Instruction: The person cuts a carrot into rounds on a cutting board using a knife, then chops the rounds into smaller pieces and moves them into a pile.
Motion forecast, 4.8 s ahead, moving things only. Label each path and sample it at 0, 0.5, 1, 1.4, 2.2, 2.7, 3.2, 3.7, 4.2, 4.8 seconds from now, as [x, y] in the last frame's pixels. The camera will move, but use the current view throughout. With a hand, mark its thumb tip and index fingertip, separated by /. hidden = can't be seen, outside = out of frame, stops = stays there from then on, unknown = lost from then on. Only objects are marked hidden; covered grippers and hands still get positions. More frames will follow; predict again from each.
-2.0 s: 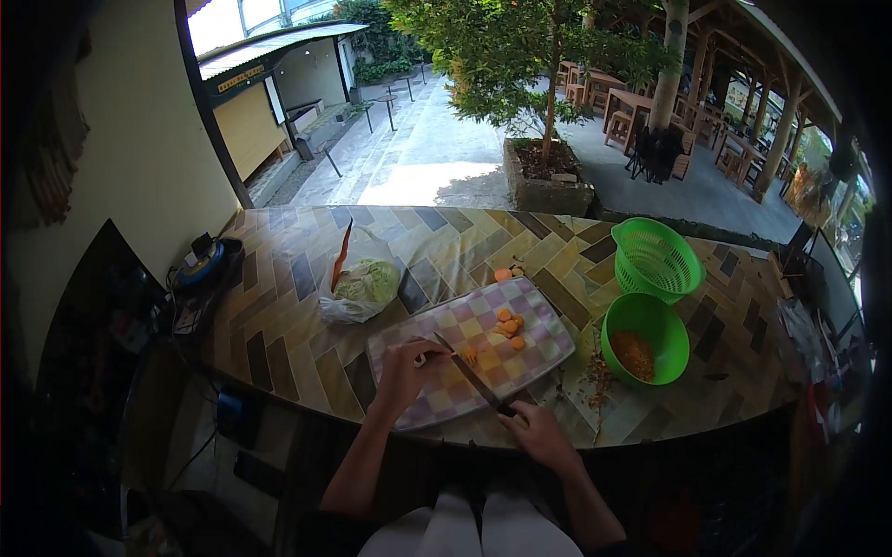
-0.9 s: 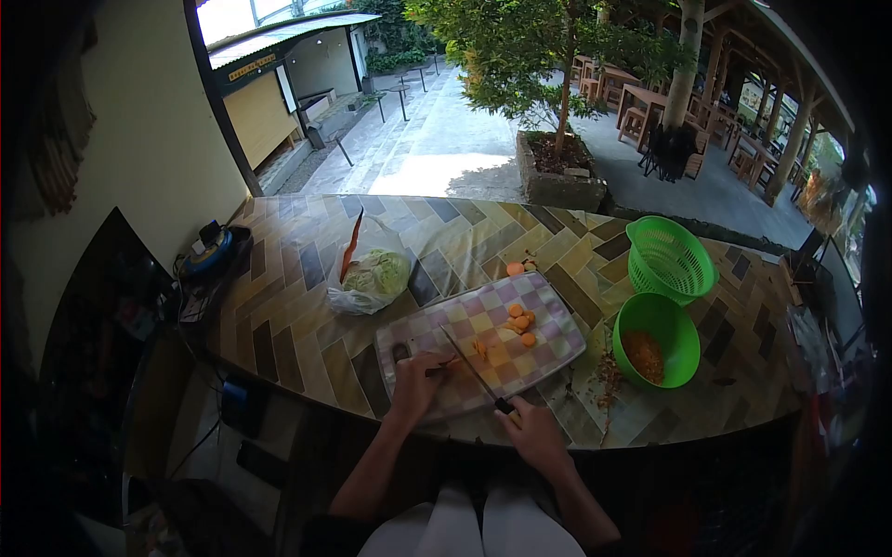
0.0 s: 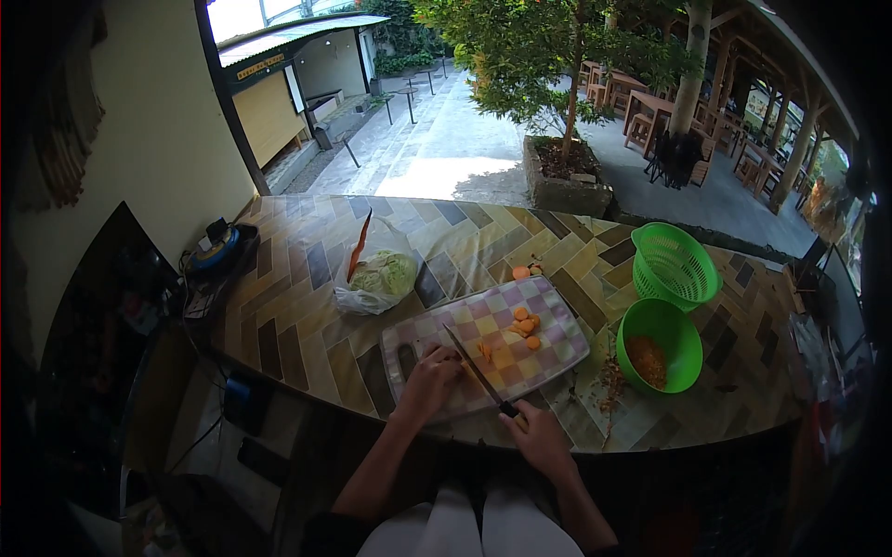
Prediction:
left hand: [455, 378]/[462, 369] [455, 373]/[456, 360] [459, 372]/[459, 363] [456, 372]/[459, 362] [453, 370]/[455, 361] [451, 370]/[450, 364] [450, 374]/[454, 366] [447, 374]/[448, 364] [453, 371]/[448, 362] [457, 352]/[452, 338]
right hand: [502, 417]/[512, 413] [504, 417]/[517, 414] [504, 416]/[516, 413] [502, 416]/[513, 414] [492, 425]/[507, 424] [491, 419]/[503, 415] [487, 415]/[498, 409] [487, 409]/[497, 405] [505, 422]/[519, 412] [512, 437]/[527, 425]

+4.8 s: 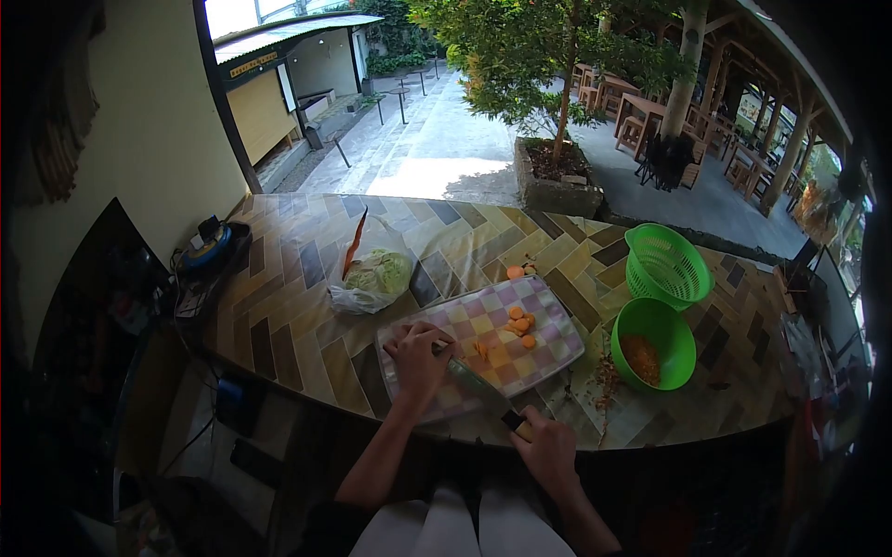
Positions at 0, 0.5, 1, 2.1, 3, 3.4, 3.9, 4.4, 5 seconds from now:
kitchen knife: [484, 390] [529, 369] [528, 374] [478, 387] [509, 367] [521, 366] [490, 399] [487, 388] [497, 384]
bunch of carrot strips: [481, 350] [481, 350] [482, 353] [419, 368] [451, 390] stops
left hand: [453, 351]/[449, 337] [469, 352]/[485, 345] [476, 353]/[485, 353] [427, 380]/[431, 367] [451, 369]/[458, 365] [461, 351]/[464, 346] [415, 366]/[414, 358] [430, 382]/[430, 377] [441, 392]/[450, 382]
right hand: [510, 436]/[525, 423] [534, 412]/[546, 411] [535, 416]/[544, 414] [500, 428]/[510, 427] [527, 413]/[536, 415] [537, 414]/[543, 415] [527, 431]/[535, 422] [520, 420]/[532, 411] [523, 419]/[531, 412]

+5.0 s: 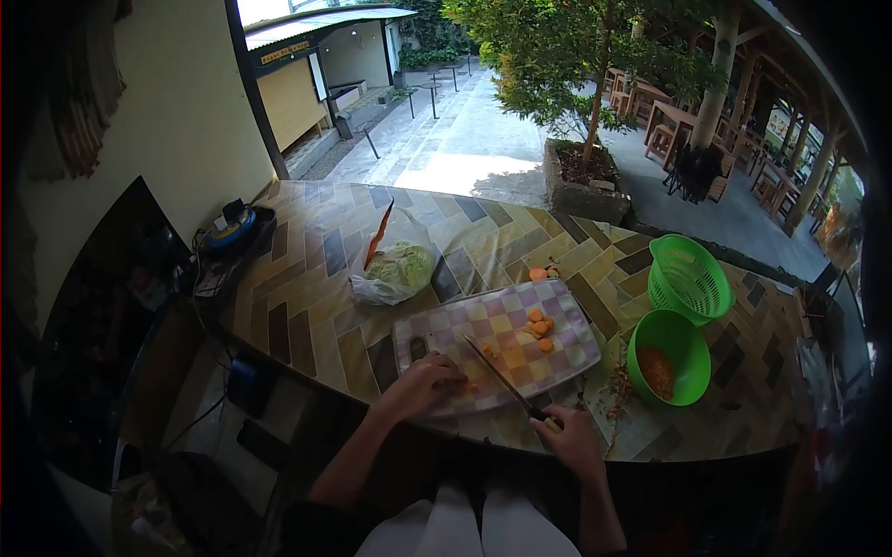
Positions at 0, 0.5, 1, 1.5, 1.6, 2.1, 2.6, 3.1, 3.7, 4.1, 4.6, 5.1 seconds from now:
kitchen knife: [510, 386] [506, 396] [507, 397] [492, 394] [490, 393] [487, 391] [485, 386] [484, 386] [479, 380] stops
left hand: [454, 389]/[464, 380] [456, 388]/[462, 374] [467, 390]/[467, 372] [465, 388]/[469, 373] [464, 387]/[470, 371] [467, 386]/[471, 372] [468, 382]/[470, 373] [466, 379]/[468, 370] [461, 380]/[465, 371] [460, 377]/[465, 371] [454, 379]/[462, 370] [461, 375]/[451, 367]
right hand: [533, 423]/[542, 416] [529, 435]/[537, 432] [529, 437]/[536, 437] [504, 434]/[516, 435] [503, 432]/[514, 431] [500, 427]/[513, 428] [499, 427]/[510, 430] [496, 424]/[509, 424] [492, 417]/[504, 415] [491, 417]/[502, 413] [488, 417]/[500, 415] [486, 421]/[497, 422]

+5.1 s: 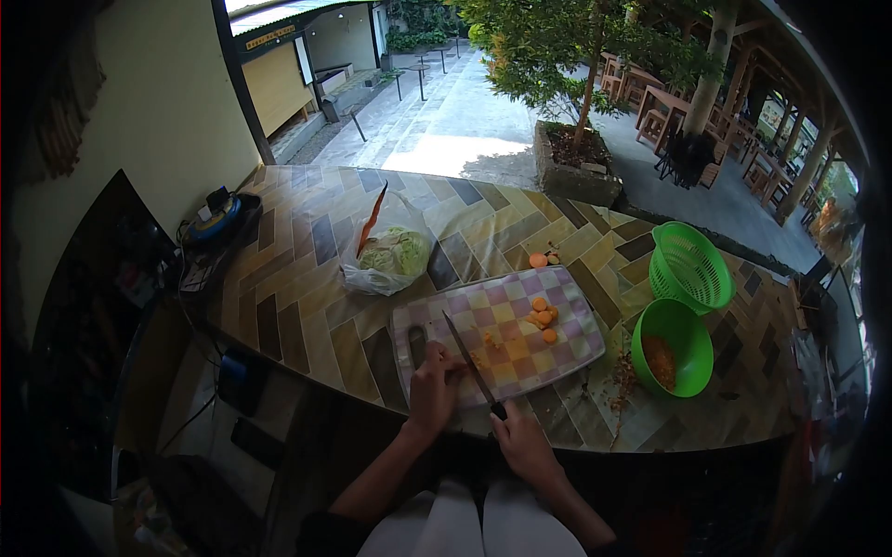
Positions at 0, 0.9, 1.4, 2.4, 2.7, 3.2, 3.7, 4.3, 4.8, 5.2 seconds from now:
kitchen knife: [478, 377] [472, 377] [470, 375] [500, 373] [507, 374] [530, 391] [561, 351] [611, 343] [609, 356] [610, 359]
bunch of carrot strips: [466, 369] [464, 371] [466, 370] [496, 349] stops
left hand: [463, 369]/[453, 362] [462, 371]/[445, 368] [459, 376]/[445, 371] [516, 366]/[488, 307] [503, 345]/[475, 298] [490, 321]/[479, 315] [493, 338]/[492, 332] [551, 321]/[550, 310] [547, 297]/[548, 291] [542, 304]/[542, 293]
right hand: [492, 417]/[502, 418] [485, 417]/[498, 416] [483, 414]/[497, 407] [518, 416]/[532, 400] [526, 423]/[542, 411] [555, 443]/[572, 430] [572, 403]/[585, 397] [615, 395]/[618, 392] [617, 407]/[619, 405] [618, 409]/[619, 409]

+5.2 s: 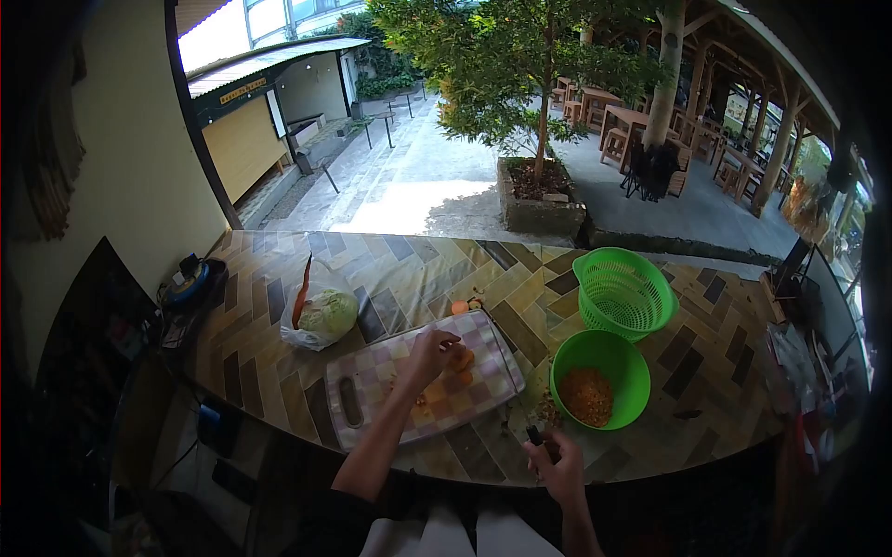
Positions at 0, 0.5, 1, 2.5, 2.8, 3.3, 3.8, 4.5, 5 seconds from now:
kitchen knife: [516, 398] [505, 402] [423, 437] [435, 391] [429, 400] [431, 405] [422, 407] [418, 405] [415, 396]
stack of carrot rounds: [453, 350] [448, 341] [349, 385] [394, 409] [387, 412] [399, 393] [407, 396] stops
left hand: [457, 349]/[458, 339] [454, 346]/[454, 331] [359, 388]/[354, 374] [396, 415]/[392, 399] [388, 420]/[385, 404] [399, 397]/[398, 383] [405, 400]/[407, 392] [401, 404]/[406, 394] [399, 405]/[404, 394]
right hand: [526, 446]/[532, 446] [517, 452]/[524, 450] [453, 471]/[461, 472] [454, 426]/[464, 423] [452, 435]/[462, 436] [452, 441]/[464, 443] [442, 443]/[456, 445] [435, 442]/[449, 441] [432, 433]/[444, 430]

